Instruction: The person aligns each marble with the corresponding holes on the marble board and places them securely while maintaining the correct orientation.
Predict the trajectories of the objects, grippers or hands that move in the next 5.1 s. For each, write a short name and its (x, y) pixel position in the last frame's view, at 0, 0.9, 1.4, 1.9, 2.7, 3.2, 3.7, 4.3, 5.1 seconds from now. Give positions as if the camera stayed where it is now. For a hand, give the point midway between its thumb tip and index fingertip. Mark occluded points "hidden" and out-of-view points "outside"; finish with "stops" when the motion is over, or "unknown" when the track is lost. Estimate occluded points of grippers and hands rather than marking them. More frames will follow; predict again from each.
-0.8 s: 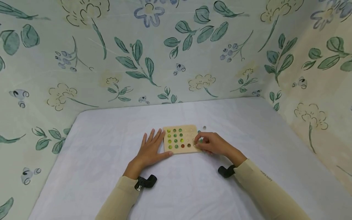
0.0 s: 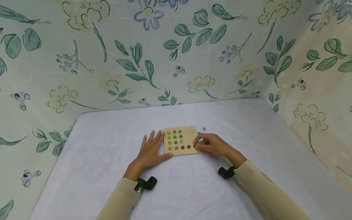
clear glass marble: (204, 129) (204, 129) (204, 129) (204, 129) (204, 129) (204, 129) (204, 129) (204, 128) (195, 126)
right hand: (198, 147) (202, 140) (205, 135) (207, 130) (207, 129) (208, 130) (208, 130) (207, 130) (198, 127)

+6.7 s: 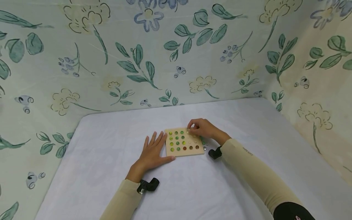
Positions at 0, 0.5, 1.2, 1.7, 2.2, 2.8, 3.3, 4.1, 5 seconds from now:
right hand: (191, 131) (190, 132) (193, 129) (198, 131) (201, 134) (207, 136) (210, 139) (211, 144) (210, 145)

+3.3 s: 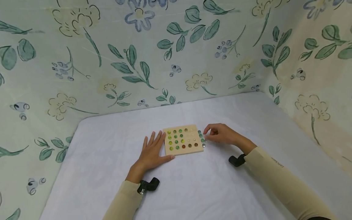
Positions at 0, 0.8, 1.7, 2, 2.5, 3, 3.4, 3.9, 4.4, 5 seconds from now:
clear glass marble: (206, 141) (206, 141) (205, 141) (205, 141) (204, 139) (199, 134) (194, 134) (189, 133) (186, 133) (186, 134)
right hand: (208, 137) (209, 142) (208, 142) (208, 141) (208, 140) (203, 137) (197, 136) (192, 134) (189, 134) (189, 135)

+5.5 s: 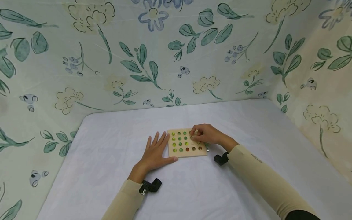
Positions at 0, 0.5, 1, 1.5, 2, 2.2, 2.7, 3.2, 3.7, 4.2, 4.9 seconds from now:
right hand: (194, 138) (195, 136) (197, 137) (202, 138) (206, 140) (208, 142) (209, 145) (210, 148) stops

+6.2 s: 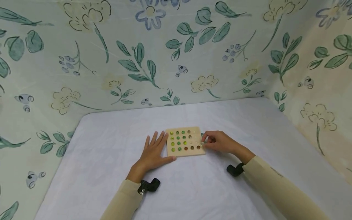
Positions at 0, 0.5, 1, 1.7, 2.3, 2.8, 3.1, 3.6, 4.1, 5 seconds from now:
clear glass marble: (202, 143) (199, 140) (193, 139) (191, 140) stops
right hand: (206, 145) (202, 142) (197, 140) (194, 141) (193, 142) (194, 142) (196, 141) (201, 141) (205, 143) (209, 144)

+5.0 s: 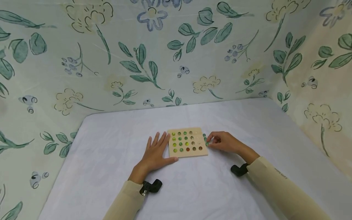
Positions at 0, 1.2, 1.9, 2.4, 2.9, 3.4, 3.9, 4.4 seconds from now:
green glass marble: (207, 144) (207, 144) (207, 143) (206, 141) (204, 141) (200, 141) stops
right hand: (211, 145) (210, 146) (210, 145) (209, 144) (207, 143) (203, 142) stops

